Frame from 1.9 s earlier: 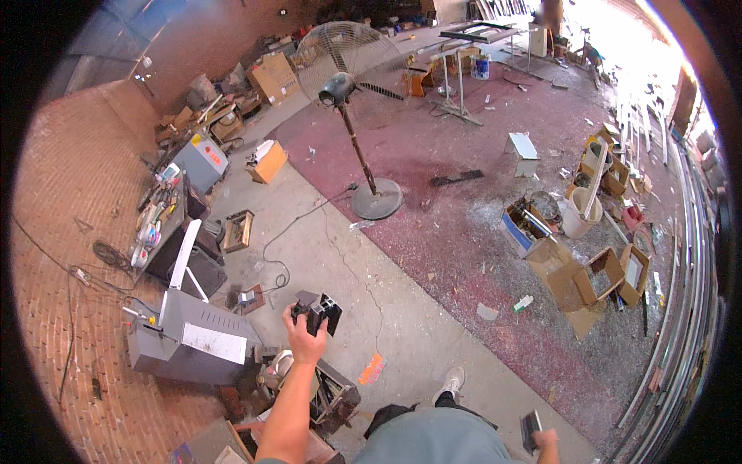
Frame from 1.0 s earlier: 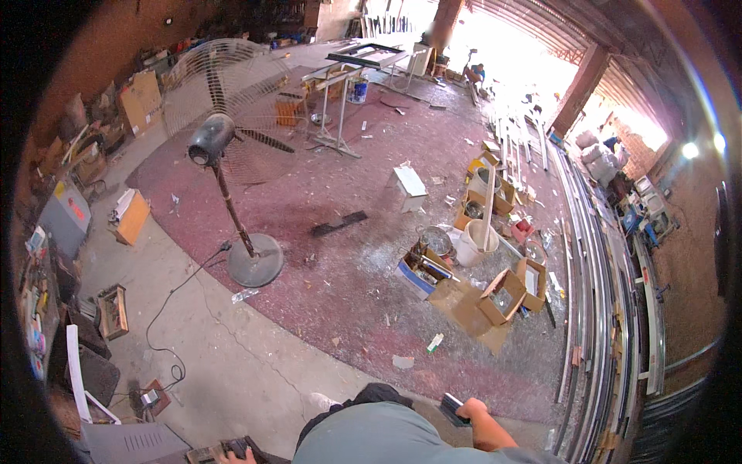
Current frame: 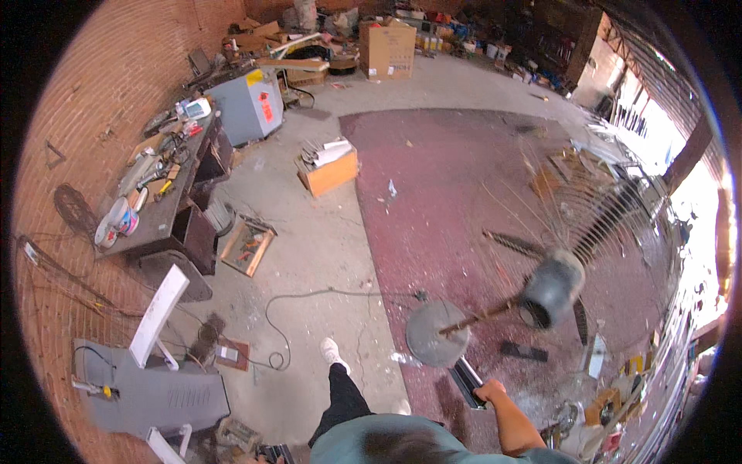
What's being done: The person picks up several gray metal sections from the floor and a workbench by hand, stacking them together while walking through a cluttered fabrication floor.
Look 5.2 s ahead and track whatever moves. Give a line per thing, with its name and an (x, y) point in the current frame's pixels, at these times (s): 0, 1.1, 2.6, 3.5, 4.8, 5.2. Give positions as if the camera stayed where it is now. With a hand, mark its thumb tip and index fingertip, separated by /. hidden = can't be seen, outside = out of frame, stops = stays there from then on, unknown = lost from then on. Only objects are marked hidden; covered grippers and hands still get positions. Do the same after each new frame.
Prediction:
longer grooved dark gray metal section: (468, 383) (428, 222) (471, 107) hidden (532, 85) (543, 87)
left hand: (283, 458)/(266, 455) (260, 233)/(254, 236) (379, 102)/(371, 101) (436, 65)/(431, 64) (487, 63)/(484, 61) (498, 66)/(495, 65)
right hand: (478, 394)/(486, 392) (430, 225)/(437, 234) (470, 109)/(471, 114) (490, 92)/(491, 97) (530, 85)/(530, 86) (537, 88)/(537, 89)

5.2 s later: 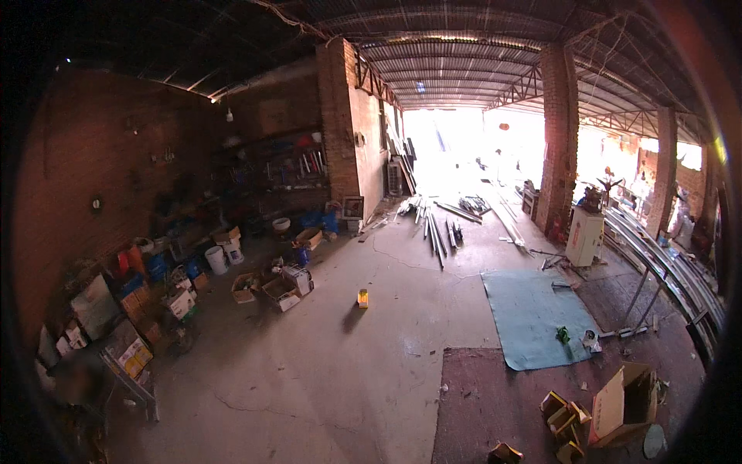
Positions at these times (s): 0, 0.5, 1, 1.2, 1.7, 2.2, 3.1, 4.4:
bunch of short dark metal profile offcuts: hidden hidden hidden hidden (365, 253) (370, 214) (356, 188) hidden
longer grooved dark gray metal section: (496, 458) (486, 383) (473, 325) (463, 306) (423, 251) (395, 214) (364, 191) hidden
left hand: outside (326, 398)/(312, 393) (351, 351)/(337, 354) (355, 334)/(345, 338) (360, 250)/(365, 253) (369, 214)/(374, 214) (355, 187)/(356, 188) (322, 200)/(319, 199)
right hand: outside (491, 445)/(493, 453) (478, 333)/(481, 338) (472, 315)/(475, 321) (452, 274)/(457, 280) (401, 215)/(403, 219) (369, 193)/(368, 199) (358, 199)/(360, 199)

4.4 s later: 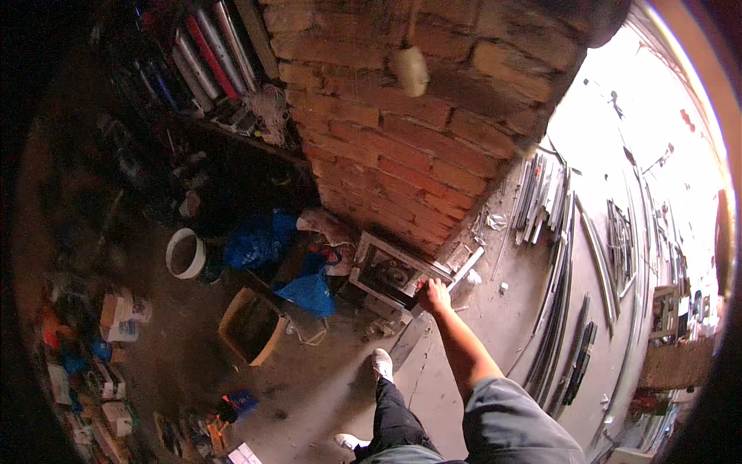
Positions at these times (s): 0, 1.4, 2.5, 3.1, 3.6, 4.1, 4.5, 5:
bunch of short dark metal profile offcuts: hidden hidden (327, 423) (449, 365) (545, 315) (560, 283) (577, 239) (593, 212)
longer grooved dark gray metal section: hidden hidden (313, 430) (440, 371) (543, 314) (558, 286) (575, 239) (592, 211)
small gray metal window frame: (397, 275) (397, 342) outside outside (523, 461) (576, 419) (609, 383) (622, 335)
left hand: outside outside (333, 429)/(317, 419) (454, 378)/(446, 363) (546, 320)/(545, 306) (561, 292)/(558, 280) (580, 245)/(574, 235) (595, 216)/(590, 206)
right hand: (424, 293)/(433, 285) (399, 368)/(412, 344) outside outside outside (593, 425)/(591, 430) (623, 381)/(624, 391) (634, 328)/(636, 338)

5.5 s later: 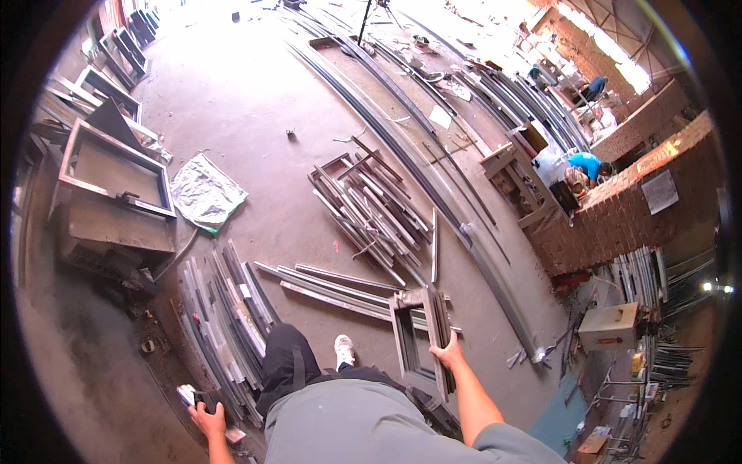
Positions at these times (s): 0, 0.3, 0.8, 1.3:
bunch of short dark metal profile offcuts: (209, 403) (196, 320) (164, 167) (160, 129)
longer grooved dark gray metal section: (210, 415) (193, 331) (158, 171) hidden
small gray metal window frame: (422, 342) (399, 240) (348, 137) (308, 82)
left hand: (219, 406)/(205, 406) (203, 325)/(191, 324) (166, 170)/(157, 169) (167, 127)/(157, 134)
right hand: (431, 349)/(451, 330) (420, 250)/(434, 236) (357, 131)/(373, 133) (306, 78)/(328, 78)

